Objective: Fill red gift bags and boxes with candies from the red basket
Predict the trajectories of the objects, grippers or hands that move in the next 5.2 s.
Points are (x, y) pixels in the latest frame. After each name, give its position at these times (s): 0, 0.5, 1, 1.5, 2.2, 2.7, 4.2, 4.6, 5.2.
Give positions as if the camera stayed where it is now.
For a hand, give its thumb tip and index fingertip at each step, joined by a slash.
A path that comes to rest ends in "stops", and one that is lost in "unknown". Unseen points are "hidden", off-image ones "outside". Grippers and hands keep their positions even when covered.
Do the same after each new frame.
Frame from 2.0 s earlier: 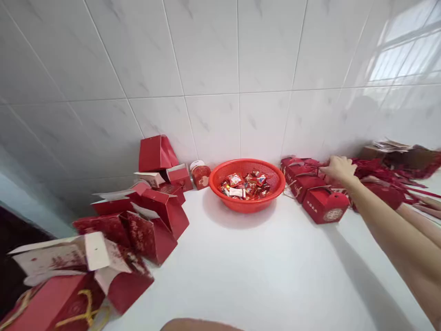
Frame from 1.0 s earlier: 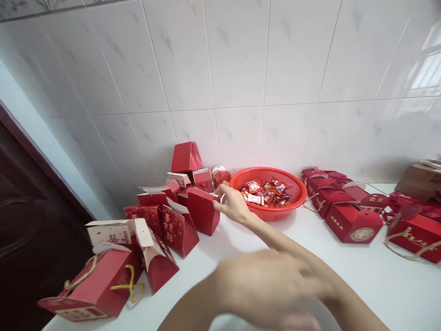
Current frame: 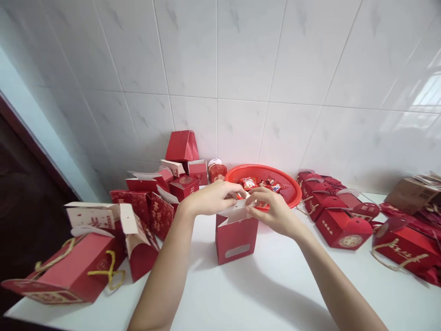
plain red gift bag with window: (236, 235) (239, 232) (241, 229) (253, 233) stops
left hand: (236, 200)/(246, 201) (236, 204)/(239, 206) (242, 196)/(245, 198) (259, 187)/(260, 187) (249, 209)/(251, 207) unknown
right hand: (247, 207)/(246, 209) (249, 213)/(250, 216) (254, 207)/(254, 210) (273, 179)/(275, 184) (264, 186)/(268, 188) (267, 189)/(268, 191) (262, 197)/(264, 199) (266, 211)/(262, 210) (264, 199)/(264, 201)

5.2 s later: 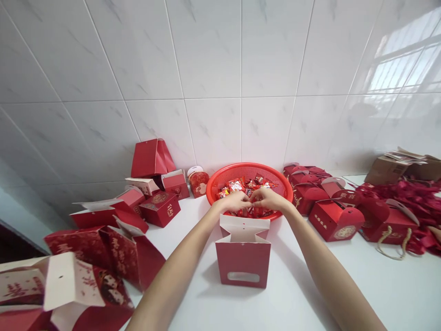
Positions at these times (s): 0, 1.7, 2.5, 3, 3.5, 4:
left hand: (252, 209)/(246, 212) (244, 220)/(251, 217) (243, 198)/(248, 191) (238, 211)/(240, 211) unknown
right hand: (253, 206)/(253, 208) (258, 190)/(259, 190) (255, 185)/(260, 189) (269, 169)/(270, 178) (255, 193)/(259, 192) (256, 199)/(255, 200)

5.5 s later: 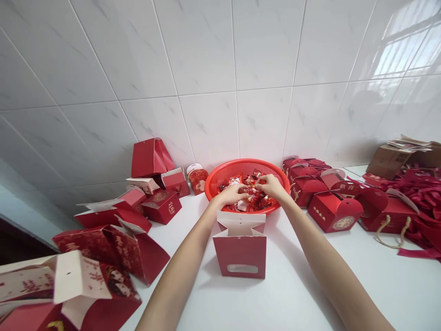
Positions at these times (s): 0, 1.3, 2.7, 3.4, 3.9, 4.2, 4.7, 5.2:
plain red gift bag with window: (240, 250) (240, 250) hidden (246, 243) (247, 243) (248, 243) (240, 234) (248, 244)
red and gold candy packet: hidden (255, 176) (255, 179) (249, 181) (240, 210) hidden hidden hidden
left hand: (249, 197)/(250, 195) (249, 181)/(247, 186) unknown
right hand: (255, 187)/(259, 187) (255, 173)/(257, 178) (254, 174)/(258, 178) (253, 170)/(258, 173) (239, 203)/(239, 203) (234, 201)/(237, 204) (233, 184)/(245, 193) (240, 192)/(239, 189)

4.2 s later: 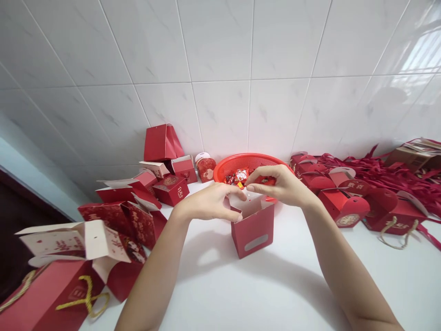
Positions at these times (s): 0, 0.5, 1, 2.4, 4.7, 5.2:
plain red gift bag with window: (253, 228) (247, 218) (254, 228) (248, 209) (386, 238) (386, 238)
red floral gift bag with gold characters: (143, 223) (143, 223) (143, 223) (143, 223) (146, 227) (242, 237)
left hand: (241, 216)/(247, 203) (231, 194)/(239, 191) (240, 214)/(250, 205) (236, 182)/(241, 167) unknown
right hand: (246, 186)/(248, 190) (246, 170)/(256, 180) (251, 178)/(251, 176) (258, 183)/(252, 173) (145, 221)/(147, 203) (255, 211)/(249, 207)

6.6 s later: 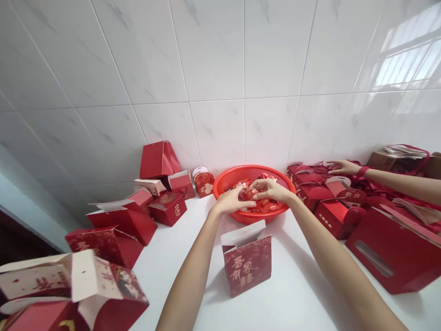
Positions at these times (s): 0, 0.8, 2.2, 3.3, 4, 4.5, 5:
bunch of red patterned candy packets: hidden hidden hidden (241, 194) (245, 193) (243, 192) (240, 222)
handful of red wrapped candies: hidden hidden hidden hidden hidden (259, 189) (283, 206)
left hand: (254, 204)/(249, 189) (244, 191)/(245, 190) (242, 188)/(242, 182) (244, 187)/(242, 187) (241, 193)/(247, 195) (256, 190)/(250, 198) (254, 226)/(253, 224)
right hand: (253, 199)/(251, 192) (254, 189)/(253, 191) (257, 212)/(257, 212) (258, 186)/(260, 182) (258, 185)/(259, 185) (248, 186)/(249, 185) (279, 210)/(276, 203)

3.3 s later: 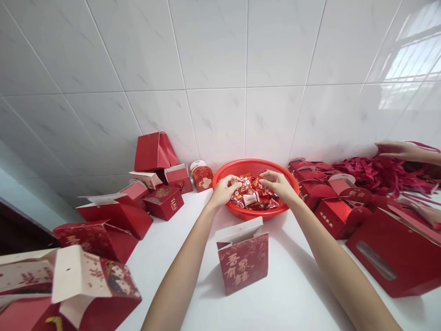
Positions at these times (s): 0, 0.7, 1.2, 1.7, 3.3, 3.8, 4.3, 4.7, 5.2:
red floral gift bag with gold characters: (243, 260) (243, 260) (243, 260) (243, 260) (243, 258) (240, 252) (237, 246) (233, 243) (238, 244)
bunch of red patterned candy packets: (239, 190) (243, 189) (241, 189) (236, 223) hidden hidden hidden hidden hidden
handful of red wrapped candies: hidden hidden (258, 186) (284, 209) (264, 215) (262, 218) hidden hidden hidden
small red wrapped candy: hidden hidden hidden hidden hidden (279, 276) (301, 278) (243, 221) hidden
left hand: (242, 183)/(241, 183) (239, 189)/(246, 191) (255, 187)/(248, 195) (250, 229)/(250, 225) (233, 242)/(237, 236) unknown
right hand: (257, 182)/(260, 178) (257, 182)/(258, 181) (247, 183)/(247, 182) (279, 213)/(276, 205) (250, 222)/(249, 228) (250, 220)/(246, 229) (300, 283)/(293, 272) (246, 220)/(251, 218) (247, 232)/(247, 203)

